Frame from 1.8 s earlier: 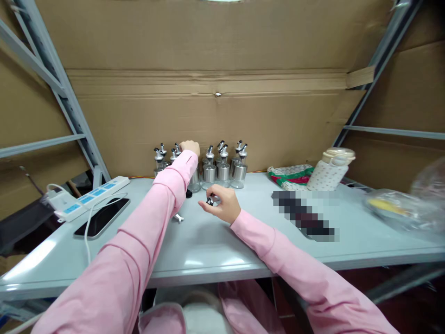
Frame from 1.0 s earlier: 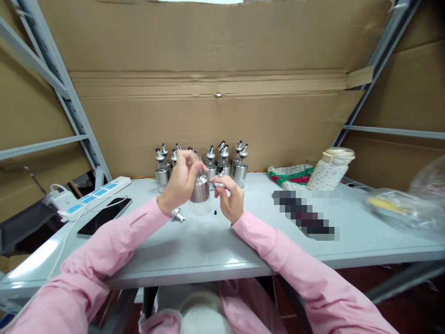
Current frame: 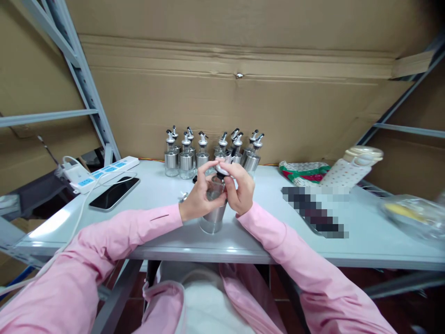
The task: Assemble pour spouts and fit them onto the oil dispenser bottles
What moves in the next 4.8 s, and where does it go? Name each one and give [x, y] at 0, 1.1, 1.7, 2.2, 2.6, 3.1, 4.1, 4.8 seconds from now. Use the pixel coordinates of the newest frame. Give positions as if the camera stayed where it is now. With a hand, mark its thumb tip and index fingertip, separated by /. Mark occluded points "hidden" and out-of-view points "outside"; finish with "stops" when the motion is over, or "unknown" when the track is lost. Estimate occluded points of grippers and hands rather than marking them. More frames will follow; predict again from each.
glass oil bottle with steel sleeve: [213, 210] [211, 212] [213, 209] [222, 197] [193, 149] [204, 155] hidden hidden
assembled silver and black pour spout: [221, 173] [215, 180] [219, 176] [228, 171] [186, 119] [205, 133] stops
silver pour spout body: [183, 196] [183, 196] [183, 196] [183, 196] [183, 196] [183, 196] [206, 186] [208, 197]
left hand: [230, 196]/[218, 165] [223, 191]/[212, 181] [223, 192]/[219, 178] [229, 210]/[223, 161] [204, 153]/[179, 121] [211, 162]/[204, 136] [209, 187]/[208, 191] [218, 198]/[217, 203]
right hand: [228, 179]/[221, 164] [222, 187]/[214, 172] [223, 188]/[224, 164] [239, 184]/[246, 158] [237, 178]/[241, 159] [230, 174]/[231, 159] [210, 188]/[210, 187] [210, 192]/[213, 195]

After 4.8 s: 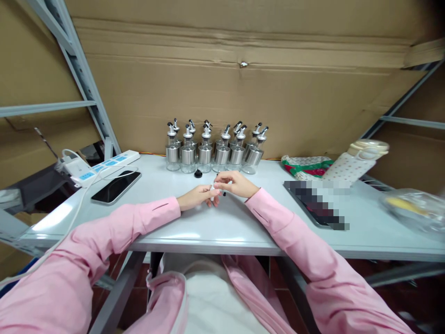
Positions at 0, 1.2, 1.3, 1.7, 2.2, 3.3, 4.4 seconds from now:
tiny black spout cap: [224, 194] [218, 176] [217, 175] [213, 180] stops
left hand: [221, 191]/[220, 197] [213, 184]/[214, 189] stops
right hand: [212, 186]/[215, 189] [221, 177]/[217, 180] [219, 175]/[217, 179] [213, 182]/[215, 183] [213, 182]/[212, 180] [215, 179]/[210, 177] [215, 180]/[215, 179]

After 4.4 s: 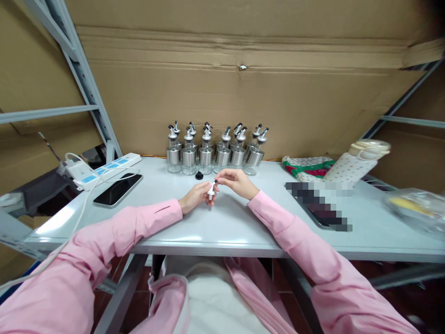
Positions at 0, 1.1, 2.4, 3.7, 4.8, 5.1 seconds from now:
silver pour spout body: [211, 190] [212, 188] [220, 170] [215, 176] [209, 188] [214, 185]
round black stopper: [199, 175] [199, 175] [203, 180] [208, 182] [203, 184] [208, 185]
left hand: [215, 183]/[217, 191] [212, 178]/[216, 190] [205, 186]/[201, 181] [208, 188]/[206, 181] [202, 174]/[207, 188] [208, 178]/[209, 187]
right hand: [217, 181]/[216, 181] [215, 183]/[213, 183] [225, 166]/[228, 167] [218, 176]/[218, 172] [215, 198]/[219, 190] [216, 188]/[219, 180]

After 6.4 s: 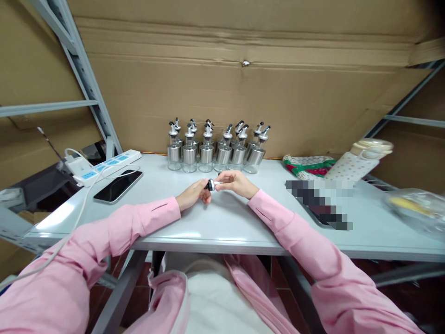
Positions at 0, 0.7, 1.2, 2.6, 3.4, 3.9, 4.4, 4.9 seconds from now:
left hand: [209, 178]/[211, 189] [210, 182]/[209, 190] [212, 181]/[209, 185] [213, 189]/[207, 190] [210, 194]/[208, 193] [210, 195]/[207, 193] [212, 192]/[207, 193] [211, 196]/[206, 195]
right hand: [215, 190]/[215, 184] [214, 181]/[212, 181] [215, 184]/[212, 181] [214, 189]/[210, 182] [217, 194]/[212, 188] [216, 194]/[215, 190] [215, 191]/[213, 187] [214, 195]/[215, 190]

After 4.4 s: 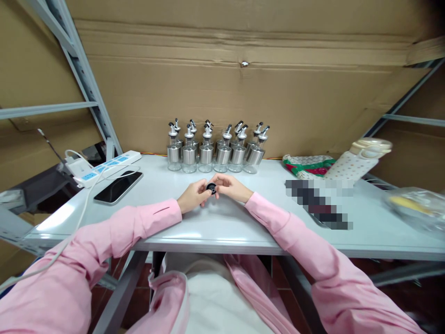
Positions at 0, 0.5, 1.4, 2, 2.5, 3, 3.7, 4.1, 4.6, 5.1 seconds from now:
silver pour spout body: hidden hidden [210, 175] [211, 180] [211, 181] [208, 186] [209, 188] stops
round black stopper: [211, 187] [212, 191] [217, 175] [215, 178] [215, 179] [213, 186] [211, 191] [202, 195] stops
left hand: [212, 192]/[206, 193] [211, 196]/[206, 195] [209, 180]/[206, 179] [211, 181]/[207, 190] [211, 185]/[208, 191] [211, 188]/[202, 194] [213, 182]/[213, 185] [210, 184]/[208, 191] [210, 184]/[212, 186] [214, 186]/[210, 179]
right hand: [215, 191]/[213, 187] [214, 195]/[215, 191] [217, 173]/[215, 171] [215, 181]/[213, 178] [215, 180]/[214, 180] [222, 180]/[218, 179] [224, 186]/[219, 182] [226, 185]/[220, 184] [215, 181]/[216, 179] [213, 183]/[213, 180]

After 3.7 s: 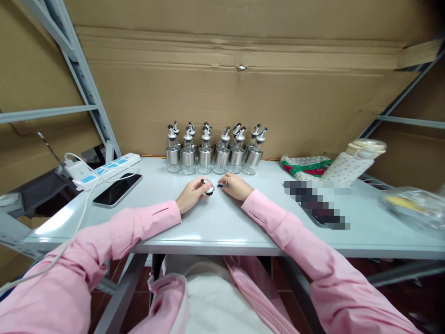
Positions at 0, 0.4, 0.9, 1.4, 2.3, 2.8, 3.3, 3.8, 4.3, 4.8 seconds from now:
round black stopper: [210, 193] [201, 196] [203, 197] [204, 197] [204, 196] [204, 196] hidden hidden hidden hidden
thin black spout lever: [220, 186] [220, 186] [216, 186] [213, 185] [212, 186] [212, 186] [210, 187] [210, 191] stops
right hand: [223, 188]/[218, 184] [225, 186]/[219, 185] [214, 182]/[215, 180] [212, 185]/[212, 182] [211, 185]/[211, 182] [213, 187]/[211, 183] [211, 194]/[210, 183] [211, 196]/[211, 189] [210, 199]/[206, 191] [210, 195]/[207, 192]

